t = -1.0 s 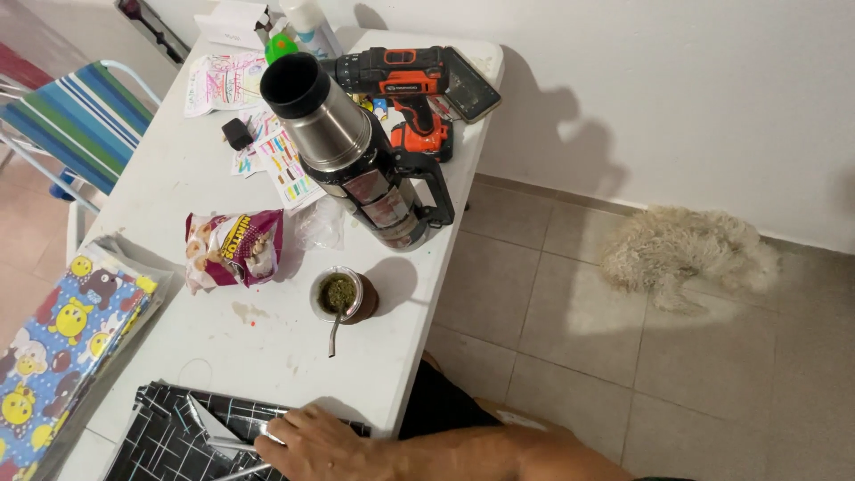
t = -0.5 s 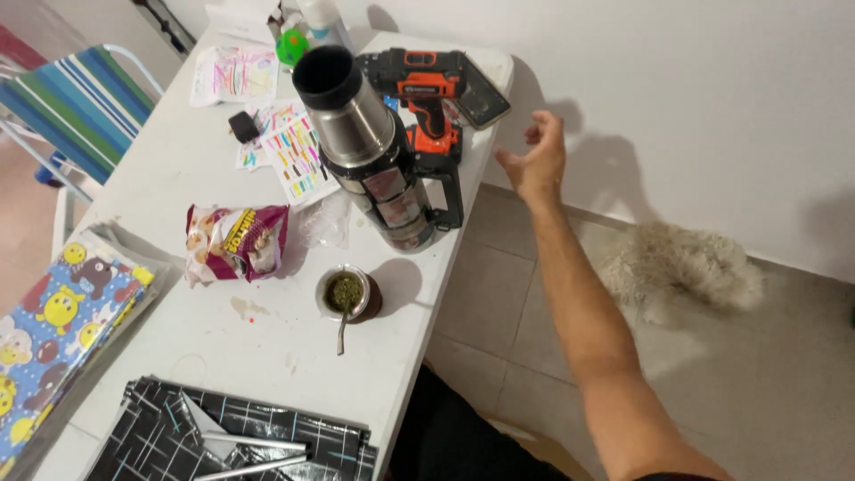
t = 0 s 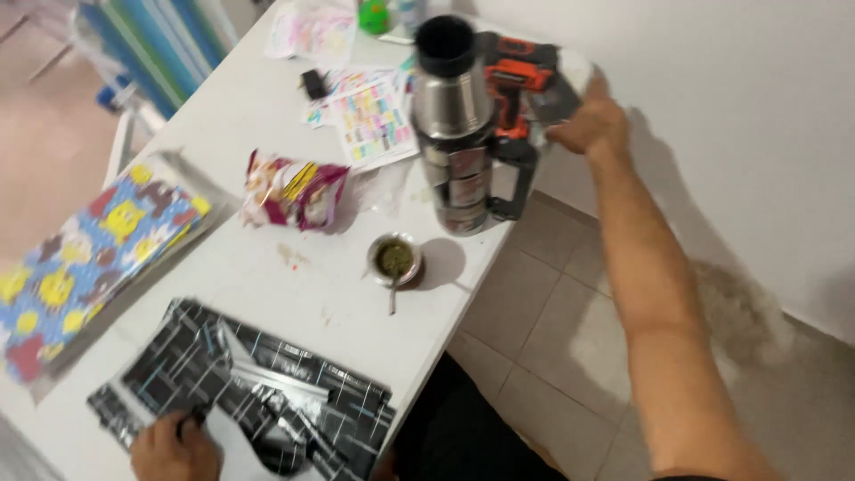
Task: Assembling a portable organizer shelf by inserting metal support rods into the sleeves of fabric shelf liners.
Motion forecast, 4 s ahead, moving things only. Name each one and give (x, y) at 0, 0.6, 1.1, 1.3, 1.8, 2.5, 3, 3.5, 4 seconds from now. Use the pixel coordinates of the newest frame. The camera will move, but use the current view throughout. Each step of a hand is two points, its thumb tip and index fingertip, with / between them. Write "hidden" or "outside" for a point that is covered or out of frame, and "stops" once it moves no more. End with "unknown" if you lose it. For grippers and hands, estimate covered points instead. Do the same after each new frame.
smartphone in a beige case: (556, 102) (374, 429) (157, 360) (151, 355) (143, 352) (144, 350) (140, 348) (149, 329) (151, 329)
left hand: (186, 415)/(186, 415) (180, 432)/(181, 422) (178, 435)/(179, 430) stops
right hand: (547, 132)/(598, 69) (397, 443)/(444, 387) (198, 410)/(253, 339) (191, 402)/(250, 331) (186, 402)/(247, 331) (184, 408)/(252, 331) (175, 409)/(247, 331) (182, 390)/(251, 313) (179, 386)/(249, 311)

